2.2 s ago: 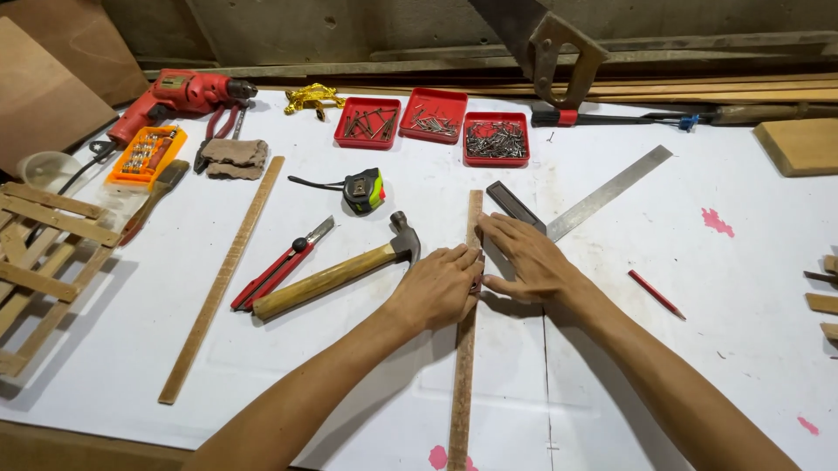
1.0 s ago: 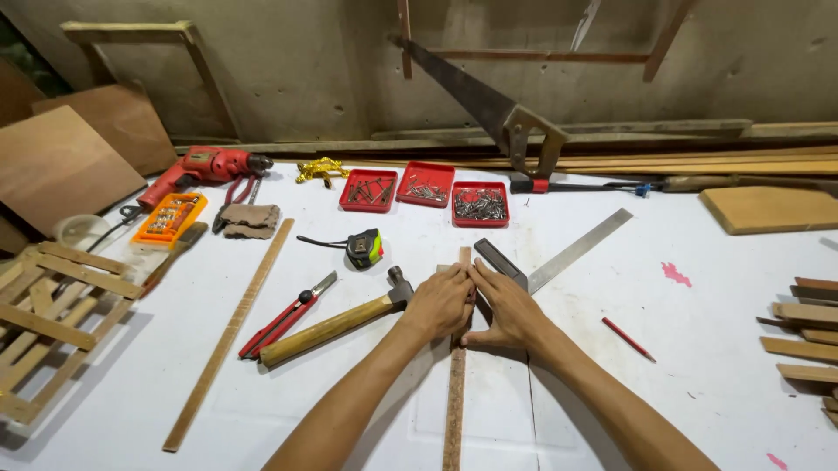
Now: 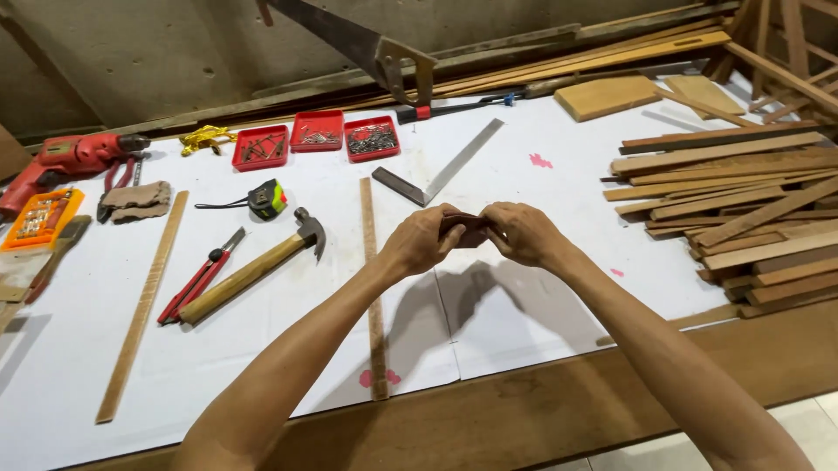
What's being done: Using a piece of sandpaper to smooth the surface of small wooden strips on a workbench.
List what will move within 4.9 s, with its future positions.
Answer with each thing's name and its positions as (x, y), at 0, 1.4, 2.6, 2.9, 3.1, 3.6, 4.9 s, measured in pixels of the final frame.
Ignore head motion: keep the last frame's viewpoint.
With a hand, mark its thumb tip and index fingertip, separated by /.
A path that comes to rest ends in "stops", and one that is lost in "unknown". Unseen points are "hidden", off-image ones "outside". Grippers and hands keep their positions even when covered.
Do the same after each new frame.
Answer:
light wooden strip: (769, 213) (769, 213) (769, 213) (786, 206) (786, 207) (795, 201) (458, 189)
left hand: (463, 231)/(463, 220) (559, 262)/(559, 234) (789, 228)/(767, 207) (784, 208)/(755, 199) (778, 215)/(744, 204) (780, 206)/(753, 205) (460, 246)/(457, 221)
right hand: (488, 232)/(488, 224) (617, 274)/(615, 246) (814, 230)/(822, 208) (793, 217)/(811, 187) (793, 215)/(813, 187) (799, 209)/(810, 184) (483, 231)/(464, 190)

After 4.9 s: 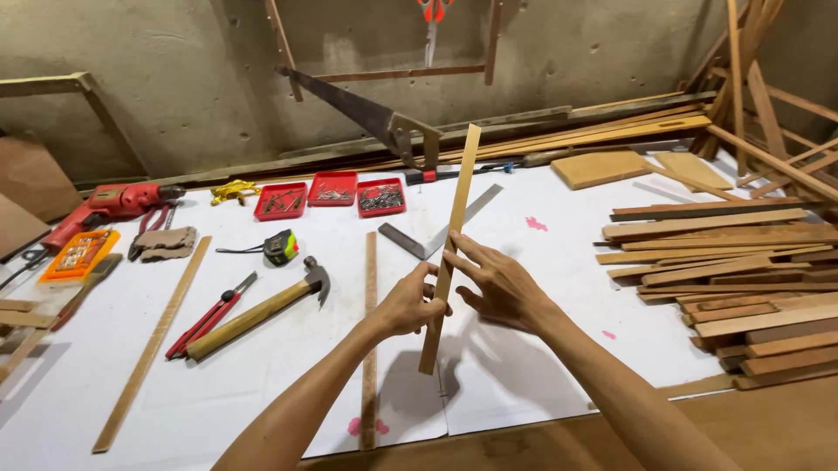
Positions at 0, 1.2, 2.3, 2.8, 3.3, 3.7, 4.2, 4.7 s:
light wooden strip: (450, 249) (398, 317) (387, 326) (387, 326) (387, 326) (387, 326) (387, 326) (393, 330)
metal try square: (440, 238) (440, 238) (450, 232) (473, 234) (496, 240) (532, 236) (531, 245) (523, 251)
left hand: (440, 300)/(440, 277) (380, 329)/(372, 312) (407, 249)/(411, 236) (405, 245)/(411, 227) (442, 258)/(454, 233) (484, 258)/(491, 242) (486, 261)/(494, 244) (415, 269)/(407, 259)
right hand: (463, 288)/(447, 249) (411, 315)/(402, 290) (435, 244)/(424, 237) (442, 254)/(442, 242) (466, 257)/(464, 245) (503, 259)/(502, 244) (512, 260)/(505, 247) (434, 280)/(422, 255)

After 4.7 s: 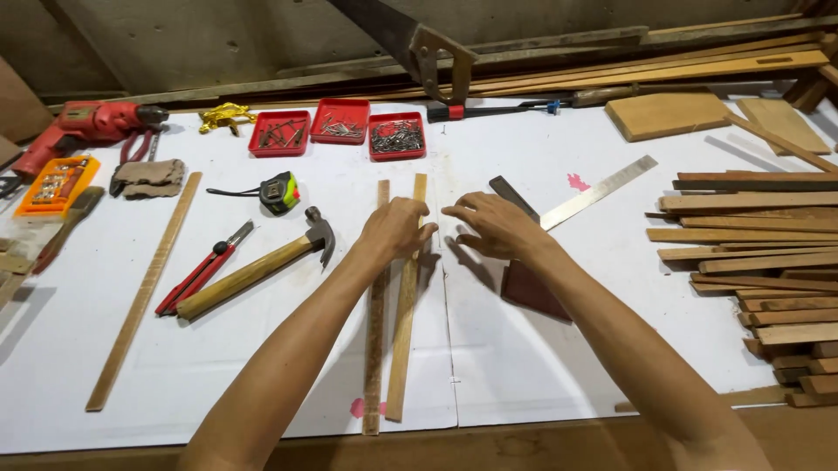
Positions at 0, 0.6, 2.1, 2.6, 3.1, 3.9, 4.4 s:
folded sandpaper: (534, 290) (534, 290) (534, 290) (534, 290) (534, 290) (519, 283) (455, 282)
light wooden strip: (409, 290) (434, 288) (450, 238) (450, 223) (456, 227) (451, 234) (451, 234)
left hand: (437, 229)/(427, 215) (428, 256)/(425, 258) (455, 267)/(443, 201) (453, 250)/(446, 189) (473, 242)/(465, 196) (512, 294)/(515, 237) (432, 288)/(454, 269)
right hand: (457, 240)/(445, 210) (433, 284)/(425, 232) (460, 281)/(451, 203) (457, 266)/(453, 191) (479, 257)/(480, 210) (531, 288)/(531, 262) (466, 283)/(465, 274)

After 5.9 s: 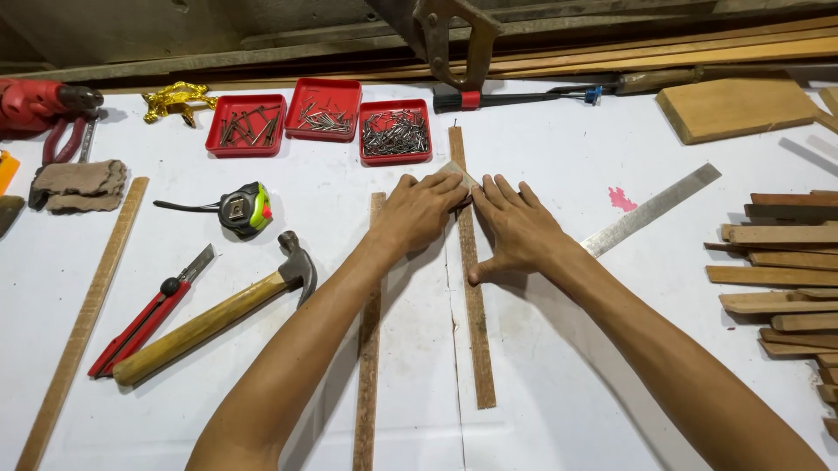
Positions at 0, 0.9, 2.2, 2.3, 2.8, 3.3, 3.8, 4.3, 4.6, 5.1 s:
folded sandpaper: (453, 183) (455, 225) (457, 233) (458, 224) (461, 170) (459, 229) (464, 306) (454, 255) (457, 268) (459, 283)
left hand: (449, 205)/(463, 190) (462, 249)/(464, 228) (466, 267)/(468, 232) (464, 257)/(467, 224) (466, 188)/(466, 170) (469, 267)/(471, 233) (478, 366)/(482, 320) (470, 296)/(473, 257) (471, 314)/(475, 272) (473, 335)/(479, 292)
right hand: (471, 290)/(479, 188) (471, 287)/(482, 200) (475, 273)/(484, 205) (474, 280)/(484, 198) (477, 288)/(488, 189) (474, 275)/(486, 205) (489, 365)/(495, 270) (482, 392)/(492, 264) stops

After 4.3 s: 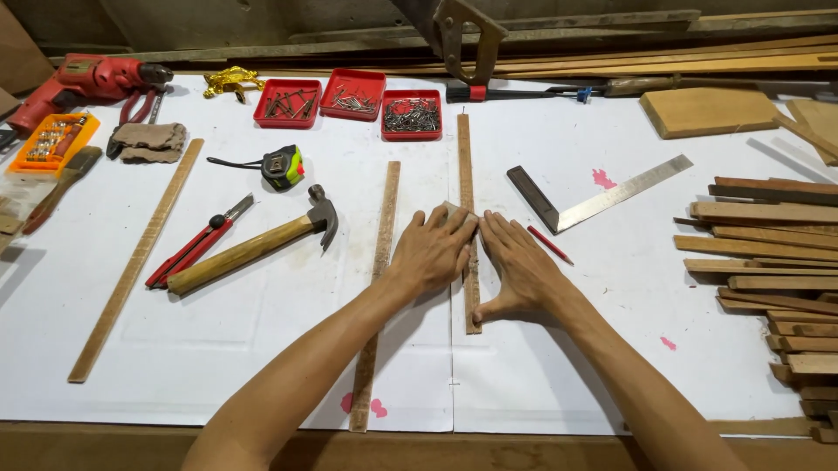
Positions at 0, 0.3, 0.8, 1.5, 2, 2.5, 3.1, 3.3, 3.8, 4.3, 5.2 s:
folded sandpaper: (456, 220) (458, 231) (459, 243) (457, 243) (456, 211) (453, 241) (456, 219) (460, 189) (464, 184) (462, 252) (462, 137)
left hand: (466, 248)/(471, 217) (466, 262)/(473, 228) (467, 278)/(475, 244) (463, 278)/(470, 243) (462, 240)/(468, 207) (463, 277)/(468, 240) (466, 254)/(471, 221) (467, 220)/(472, 189) (470, 213)/(475, 184) (465, 289)/(475, 253) (468, 166)/(475, 138)
right hand: (471, 327)/(487, 222) (470, 326)/(487, 219) (471, 325)/(489, 222) (470, 327)/(487, 223) (470, 325)/(489, 219) (470, 326)/(483, 223) (471, 326)/(489, 218) (469, 327)/(490, 219) (471, 322)/(491, 217) (467, 305)/(485, 221) (472, 213)/(486, 136)

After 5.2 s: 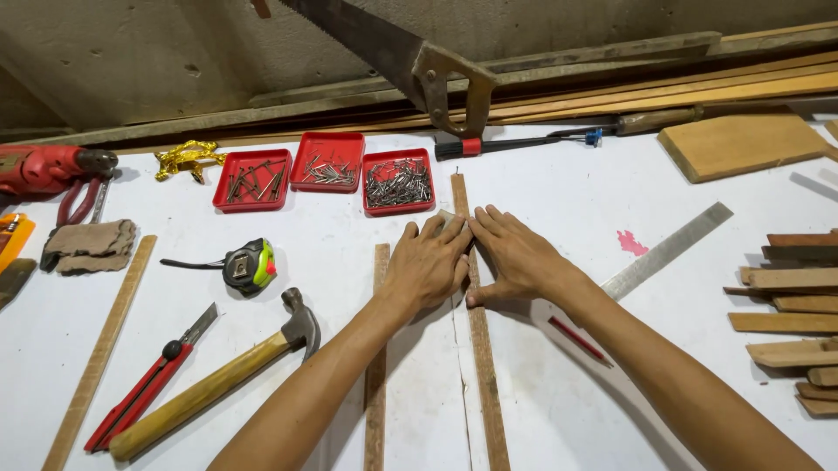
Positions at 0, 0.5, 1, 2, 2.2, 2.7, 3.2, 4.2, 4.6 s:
folded sandpaper: (449, 226) (447, 211) (455, 264) (470, 370) (460, 326) (457, 269) (462, 334) (463, 336) (452, 269)
left hand: (460, 261)/(464, 225) (460, 245)/(462, 210) (465, 300)/(467, 259) (479, 420)/(484, 368) (470, 372)/(474, 326) (465, 304)/(470, 268) (471, 373)/(475, 332) (468, 375)/(474, 334) (458, 299)/(465, 264)
right hand: (471, 315)/(476, 217) (469, 306)/(476, 207) (473, 335)/(482, 258) (488, 430)/(490, 338) (478, 398)/(480, 305) (473, 373)/(486, 265) (473, 373)/(479, 290) (473, 375)/(476, 294) (471, 369)/(494, 274)

